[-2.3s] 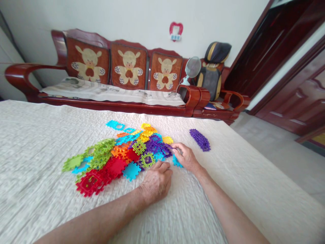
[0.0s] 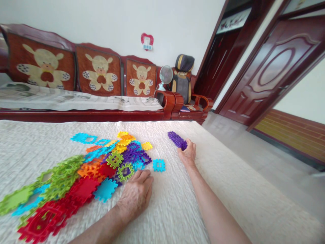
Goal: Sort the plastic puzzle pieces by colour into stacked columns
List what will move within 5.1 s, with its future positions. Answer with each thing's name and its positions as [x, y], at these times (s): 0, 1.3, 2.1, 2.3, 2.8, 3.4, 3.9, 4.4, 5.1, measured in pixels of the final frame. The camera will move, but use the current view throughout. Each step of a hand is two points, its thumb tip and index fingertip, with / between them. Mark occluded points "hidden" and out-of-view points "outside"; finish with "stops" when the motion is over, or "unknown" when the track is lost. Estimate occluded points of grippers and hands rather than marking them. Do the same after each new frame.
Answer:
purple open-frame square piece: [145, 159] [145, 160] [162, 151] [163, 151] [165, 148] [163, 150] [162, 150] [164, 152] [188, 146]
left hand: [148, 184]/[152, 186] [140, 174]/[147, 172] [141, 174]/[147, 173] [140, 175]/[147, 173] [142, 174]/[148, 173] stops
right hand: [180, 148]/[186, 139] [150, 165]/[144, 160] [167, 154]/[162, 143] [166, 156]/[160, 147] [167, 154]/[162, 144] [164, 154]/[162, 146] [160, 153]/[160, 147] [160, 154]/[165, 149] [184, 147]/[190, 139]

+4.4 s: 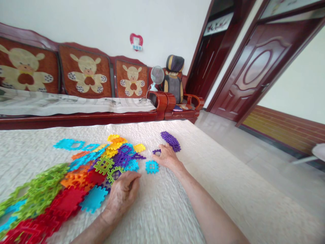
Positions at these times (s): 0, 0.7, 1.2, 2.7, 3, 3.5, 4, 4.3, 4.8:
purple open-frame square piece: [157, 152] [181, 145] [177, 147] [176, 151] stops
purple triangle piece: hidden hidden hidden hidden hidden [102, 200] [149, 182] [146, 183] [146, 183]
green open-frame square piece: [115, 174] [115, 174] [115, 174] [115, 174] [115, 174] [115, 174] [115, 174] [115, 174] [127, 169]
solid light blue square piece: [94, 199] [94, 199] [94, 199] [94, 199] [98, 199] [97, 189] [91, 197] [91, 197] [82, 192]
red cut-out square piece: [21, 234] [21, 234] [21, 234] [21, 234] [21, 234] outside outside stops
left hand: [136, 178]/[141, 178] [135, 178]/[142, 178] [134, 179]/[142, 178] [122, 205]/[128, 200] [104, 206]/[104, 181] [96, 195]/[100, 191] [119, 205]/[121, 211] [124, 198]/[128, 201] [112, 195]/[119, 184]
right hand: [154, 155]/[158, 149] [177, 146]/[183, 138] [174, 149]/[178, 141] [160, 161]/[157, 156] [126, 187]/[119, 183] [117, 199]/[111, 199] [161, 179]/[156, 173] [145, 174]/[136, 172] [131, 174]/[129, 172]

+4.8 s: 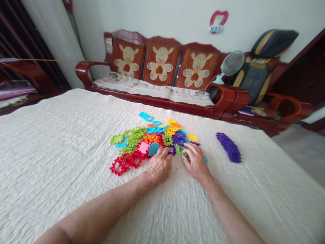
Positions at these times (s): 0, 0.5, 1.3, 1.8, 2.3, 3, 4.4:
purple window-pattern square piece: [172, 150] [177, 160] [210, 149] [208, 151] [206, 150] [206, 150] hidden
purple triangle piece: hidden hidden hidden hidden [161, 134] [200, 131] [221, 161]
left hand: [168, 162]/[173, 158] [169, 162]/[175, 164] [168, 160]/[176, 159] [173, 162]/[176, 159] [172, 165]/[177, 159] [169, 157]/[171, 155] [170, 155]/[167, 148]
right hand: [184, 156]/[182, 153] [185, 162]/[178, 155] [208, 151]/[209, 144] [207, 149]/[206, 145] [164, 136]/[160, 133] [201, 131]/[198, 128] [170, 143]/[165, 137]

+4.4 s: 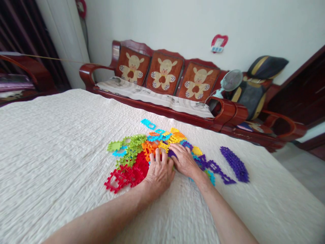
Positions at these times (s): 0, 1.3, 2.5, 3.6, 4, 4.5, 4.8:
solid purple square piece: [172, 154] [174, 154] [172, 171] [174, 195] [175, 207] stops
purple square piece with round hole: hidden hidden [176, 160] [174, 187] [171, 191] stops
light blue open-frame square piece: [210, 178] [197, 182] [203, 191] stops
green window-pattern square piece: hidden hidden [163, 171] [159, 180] [157, 177] [158, 180] [157, 177]
left hand: [174, 169]/[170, 160] [174, 170]/[170, 162] [150, 187]/[156, 175] [152, 191]/[159, 180] [152, 189]/[159, 179] [152, 190]/[160, 181] [151, 189]/[160, 178]
right hand: [173, 155]/[168, 148] [175, 155]/[172, 148] [170, 176]/[168, 164] [169, 209]/[166, 198] [170, 211]/[178, 193] [172, 210]/[174, 193] [171, 211]/[173, 192]

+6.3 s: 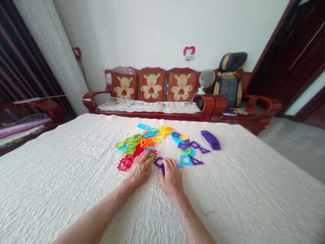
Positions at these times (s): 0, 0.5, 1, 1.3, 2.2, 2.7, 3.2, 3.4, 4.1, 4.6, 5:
solid purple square piece: [163, 169] [163, 172] [163, 173] [169, 171] [187, 165] [198, 151] [201, 155] [203, 160] stops
purple square piece with round hole: [159, 163] [158, 164] [159, 164] [158, 166] [177, 155] [194, 142] [198, 145] [209, 145] [220, 154] [220, 154] [220, 146]
left hand: [148, 165]/[154, 159] [149, 164]/[155, 158] [155, 156]/[160, 153] [156, 153]/[160, 152] [168, 148]/[170, 150] stops
right hand: [162, 170]/[161, 160] [163, 172]/[161, 165] [159, 173]/[159, 168] [164, 174]/[159, 171] [182, 150]/[178, 150] [195, 145]/[195, 147] [200, 145]/[199, 148] [211, 145]/[210, 142] [218, 159]/[219, 153] [218, 157]/[222, 153] [216, 148]/[224, 141]

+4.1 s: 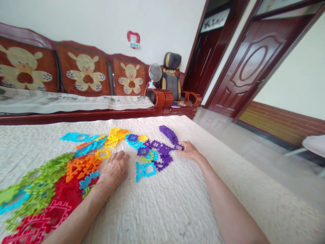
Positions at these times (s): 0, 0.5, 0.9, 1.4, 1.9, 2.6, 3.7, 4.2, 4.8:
purple triangle piece: [160, 167] [160, 167] [160, 167] [160, 167] [160, 167] [160, 167] [157, 172] [157, 175] [157, 175]
solid purple square piece: [166, 159] [166, 159] [166, 159] [166, 159] [166, 159] [162, 153] [155, 166] [159, 171] [159, 171]
purple square piece with round hole: [179, 147] [179, 147] [178, 139] [177, 140] [176, 140] stops
small solid purple piece: hidden hidden hidden hidden hidden hidden [155, 154] [167, 146] [164, 152]
right hand: [178, 152]/[178, 146] [177, 150]/[179, 145] [175, 143]/[180, 133] [173, 141]/[178, 134] [173, 141]/[176, 135] [158, 154]/[157, 145] [153, 155]/[150, 149] [162, 145]/[161, 143] [161, 154]/[163, 147]

